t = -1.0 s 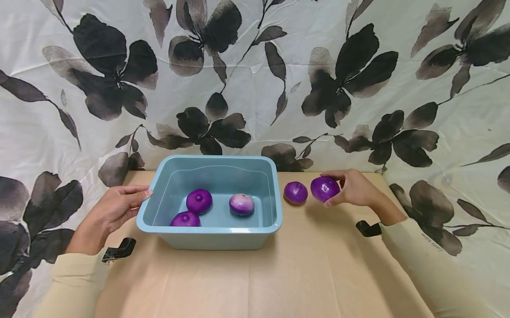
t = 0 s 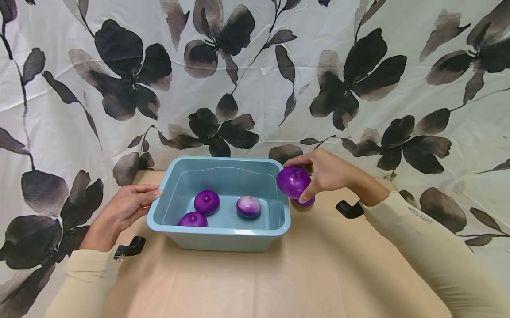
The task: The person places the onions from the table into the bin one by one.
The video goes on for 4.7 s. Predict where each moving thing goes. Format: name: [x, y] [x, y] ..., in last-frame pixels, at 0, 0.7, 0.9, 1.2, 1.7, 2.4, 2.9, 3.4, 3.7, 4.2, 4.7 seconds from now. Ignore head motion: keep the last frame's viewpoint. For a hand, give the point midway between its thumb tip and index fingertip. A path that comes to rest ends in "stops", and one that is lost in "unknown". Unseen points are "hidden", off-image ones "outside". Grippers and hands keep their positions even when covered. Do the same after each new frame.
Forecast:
purple onion: [293, 182] [260, 173] [250, 172] [239, 175] [225, 186] [222, 200] [227, 202] [230, 204] stops
right hand: [297, 185] [263, 176] [253, 175] [241, 178] [227, 189] [227, 201] [231, 202] [231, 198] [233, 193] [256, 170] [306, 167]

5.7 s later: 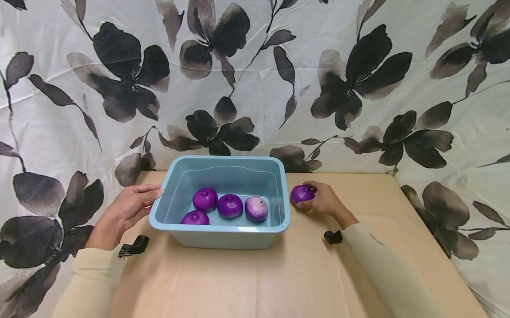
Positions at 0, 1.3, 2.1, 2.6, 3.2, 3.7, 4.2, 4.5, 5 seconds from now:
purple onion: [302, 195] [311, 183] [309, 179] [299, 178] [276, 181] [255, 187] [242, 189] [234, 190] [222, 194]
right hand: [307, 195] [316, 184] [313, 179] [304, 178] [280, 183] [259, 189] [246, 191] [238, 191] [225, 195]

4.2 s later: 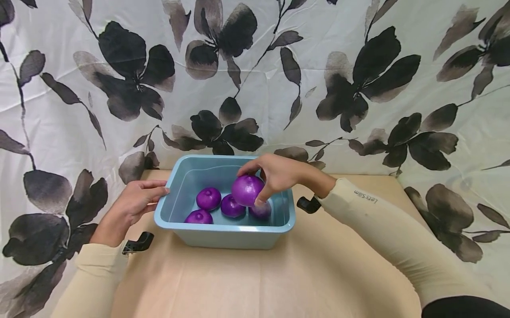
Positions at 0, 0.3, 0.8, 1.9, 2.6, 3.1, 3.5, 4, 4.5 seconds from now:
purple onion: [248, 190] [240, 191] [228, 195] [225, 208] [227, 217] [228, 220] [233, 221] stops
right hand: [251, 192] [243, 192] [230, 196] [230, 210] [234, 220] [236, 223] [236, 216] [251, 204] [261, 215]

